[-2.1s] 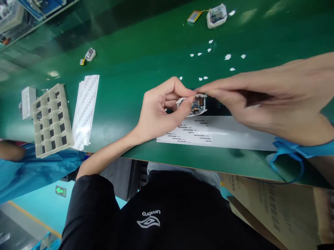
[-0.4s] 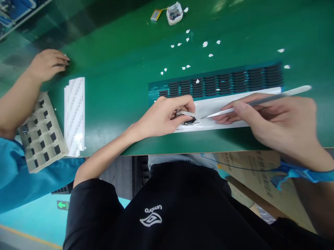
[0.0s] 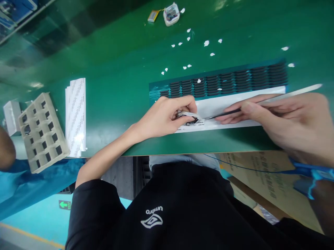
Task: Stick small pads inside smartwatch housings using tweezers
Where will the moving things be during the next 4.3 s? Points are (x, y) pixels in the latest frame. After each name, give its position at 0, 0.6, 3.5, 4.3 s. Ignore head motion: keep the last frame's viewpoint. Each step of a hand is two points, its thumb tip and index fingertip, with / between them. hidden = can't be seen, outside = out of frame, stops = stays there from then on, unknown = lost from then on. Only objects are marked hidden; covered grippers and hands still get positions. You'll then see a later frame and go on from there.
metal tweezers: (264, 103) (270, 60) hidden hidden
white smartwatch housing with battery: (189, 118) (193, 98) (159, 100) (160, 103)
left hand: (191, 118)/(191, 119) (194, 103)/(205, 85) (156, 97)/(164, 103) (155, 101)/(163, 105)
right hand: (236, 104)/(223, 117) (255, 42)/(224, 84) unknown

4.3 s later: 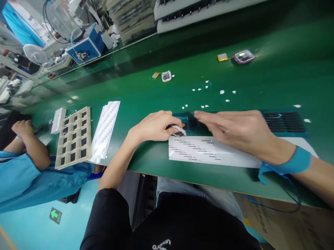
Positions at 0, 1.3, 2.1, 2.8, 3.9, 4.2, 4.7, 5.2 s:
metal tweezers: hidden (226, 144) (228, 147) (232, 138) (248, 119) (248, 120) (247, 118) (246, 115)
white smartwatch housing with battery: (178, 131) (181, 110) (182, 111) (185, 108) (192, 111) (191, 111) (190, 113) (186, 108)
left hand: (175, 128)/(181, 133) (195, 105)/(176, 115) (197, 104)/(178, 117) (191, 108)/(183, 114) (197, 110)/(187, 115) (196, 111)/(186, 116) (194, 112)/(182, 117) (196, 111)/(183, 115)

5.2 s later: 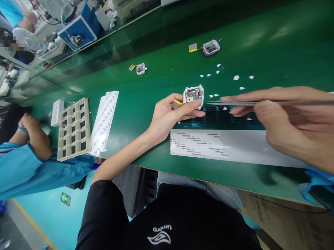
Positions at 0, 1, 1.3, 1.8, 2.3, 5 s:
metal tweezers: (269, 103) (279, 100) (267, 107) (251, 115) (258, 136) (247, 102)
white smartwatch housing with battery: (194, 97) (128, 77) (120, 75) (120, 75) (120, 75) hidden
white smartwatch housing with battery: (141, 69) (143, 76) (196, 90) (218, 117) (213, 118) (229, 127)
left hand: (204, 100)/(189, 105) (140, 77)/(139, 74) (193, 88)/(184, 78) (218, 111)/(217, 107) (216, 116)/(225, 110) (229, 130)/(221, 124)
right hand: (250, 103)/(230, 99) (248, 103)/(238, 118) (241, 104)/(237, 113) (223, 115)/(230, 117) (227, 122)/(219, 115) (227, 111)/(229, 126)

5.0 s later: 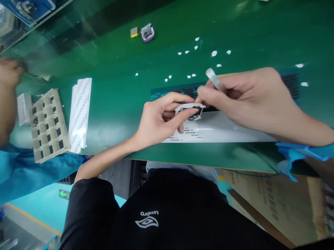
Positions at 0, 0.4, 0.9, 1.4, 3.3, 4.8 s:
metal tweezers: (216, 81) (223, 96) (214, 101) (261, 66) (244, 79) (217, 83)
white smartwatch housing with battery: (189, 111) (190, 116) (190, 114) (192, 118) (171, 107) (155, 126)
left hand: (201, 113)/(194, 107) (197, 117)/(190, 118) (196, 113)/(189, 116) (199, 124)/(204, 113) (169, 101)/(183, 99) (161, 122)/(163, 124)
right hand: (196, 93)/(201, 109) (206, 94)/(215, 118) (200, 117)/(207, 124) (239, 55)/(232, 88) (211, 77)/(190, 83) (197, 83)/(183, 79)

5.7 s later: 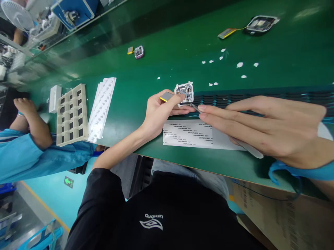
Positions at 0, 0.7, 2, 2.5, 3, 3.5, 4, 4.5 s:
metal tweezers: (230, 135) hidden (256, 123) (226, 123) (233, 122) (243, 116) (248, 116) (239, 94)
white smartwatch housing with battery: (184, 94) (190, 96) hidden (100, 69) stops
purple smartwatch housing with battery: (139, 52) (139, 52) (128, 57) (218, 110) (211, 107) (204, 105) (209, 114) (205, 116)
left hand: (188, 92)/(177, 100) (192, 97)/(190, 96) (135, 58)/(123, 49) (219, 102)/(220, 97) (214, 109)/(210, 102) (209, 102)/(212, 96) (217, 110)/(221, 109) (210, 108)/(214, 113)

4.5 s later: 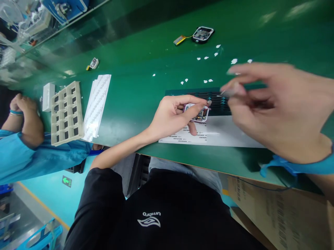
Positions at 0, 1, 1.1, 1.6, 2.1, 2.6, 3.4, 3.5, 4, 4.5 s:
metal tweezers: (232, 91) (235, 102) (241, 92) (215, 122) (231, 99) (278, 89) (233, 88) (233, 88) (228, 88) (247, 77)
purple smartwatch housing with battery: (197, 113) (197, 109) (198, 110) (198, 111) (205, 116) (208, 120) (202, 131) (201, 131) (200, 130) (194, 130)
left hand: (204, 105)/(209, 110) (208, 104)/(198, 104) (210, 106)/(198, 106) (213, 104)/(199, 107) (217, 111)/(198, 111) (210, 126)/(211, 122) (193, 131)/(199, 127) stops
right hand: (234, 94)/(220, 76) (214, 105)/(197, 98) (208, 104)/(199, 101) (222, 111)/(202, 105) (205, 106)/(203, 116) (239, 86)/(212, 105) (211, 85)/(214, 108) (211, 85)/(214, 109) (207, 91)/(209, 111) (221, 81)/(216, 105)

